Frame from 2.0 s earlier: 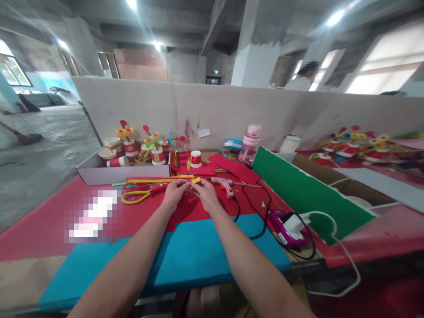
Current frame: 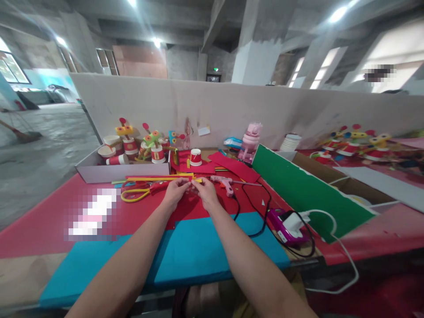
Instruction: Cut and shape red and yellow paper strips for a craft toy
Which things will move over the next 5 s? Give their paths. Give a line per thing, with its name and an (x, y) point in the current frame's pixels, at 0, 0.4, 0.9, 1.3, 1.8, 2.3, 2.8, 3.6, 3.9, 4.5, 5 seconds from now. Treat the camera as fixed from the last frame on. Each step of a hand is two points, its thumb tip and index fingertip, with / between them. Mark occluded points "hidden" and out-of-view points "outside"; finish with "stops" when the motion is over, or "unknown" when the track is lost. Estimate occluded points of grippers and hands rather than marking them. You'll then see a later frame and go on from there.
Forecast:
small folded yellow paper strip: (197, 180) (197, 181) (196, 179) (194, 180) (193, 180) (189, 183) (189, 182) stops

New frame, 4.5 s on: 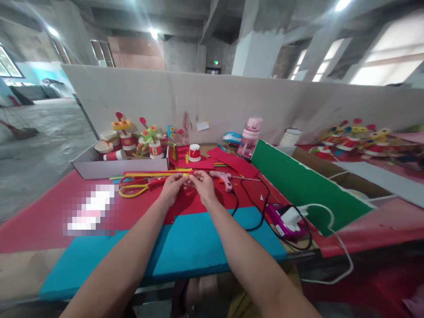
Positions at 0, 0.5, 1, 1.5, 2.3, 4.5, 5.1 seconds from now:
left hand: (190, 177)/(189, 179) (188, 176)/(187, 179) (188, 175)/(186, 178) (189, 175)/(187, 177) (190, 177)/(188, 178) (195, 164)/(192, 175) (191, 172)/(191, 172)

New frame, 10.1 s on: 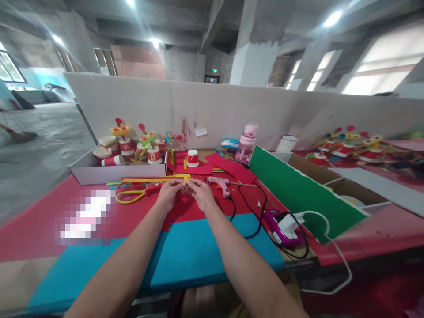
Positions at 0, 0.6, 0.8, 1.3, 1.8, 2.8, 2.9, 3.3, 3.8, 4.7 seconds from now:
pink hot glue gun: (221, 183) (221, 183) (221, 183) (221, 183) (219, 183) (208, 167) (203, 172) (199, 177) stops
right hand: (187, 181)/(188, 181) (187, 181)/(189, 181) (187, 181)/(189, 181) (186, 182)/(188, 182) (221, 183)/(223, 182) (208, 172)/(208, 172) (205, 177)/(205, 175) (201, 185)/(202, 177) stops

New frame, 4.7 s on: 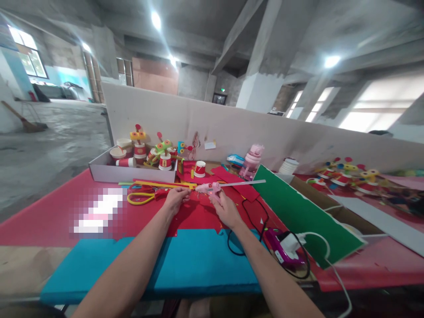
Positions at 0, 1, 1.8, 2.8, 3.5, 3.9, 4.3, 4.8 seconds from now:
pink hot glue gun: (210, 189) (226, 196) (226, 200) stops
left hand: (193, 190)/(189, 191) (191, 187)/(190, 188) (193, 188)/(190, 189) (197, 189)/(194, 190) (197, 191)/(194, 188) (197, 191)/(196, 189) (196, 192)/(201, 191) (198, 193)/(203, 193)
right hand: (212, 197)/(213, 187) (225, 197)/(227, 207) (193, 192)/(192, 190) (197, 190)/(198, 189) (197, 190)/(199, 190) (198, 190)/(200, 192) (200, 190)/(201, 192) (203, 187)/(204, 191)

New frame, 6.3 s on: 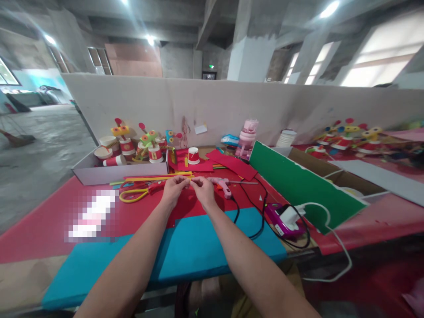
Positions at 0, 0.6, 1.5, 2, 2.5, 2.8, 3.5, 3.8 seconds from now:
left hand: (191, 179)/(189, 181) (184, 176)/(186, 179) (187, 178)/(184, 176) (190, 178)/(185, 175) (191, 179)/(187, 175) (182, 173)/(181, 173) (190, 180)/(186, 179) (190, 181)/(188, 178)
right hand: (190, 181)/(190, 181) (189, 181)/(189, 178) (195, 181)/(194, 178) (195, 181)/(193, 177) (193, 176)/(197, 175) (194, 176)/(197, 176) (192, 178)/(193, 179) (187, 182)/(188, 178)

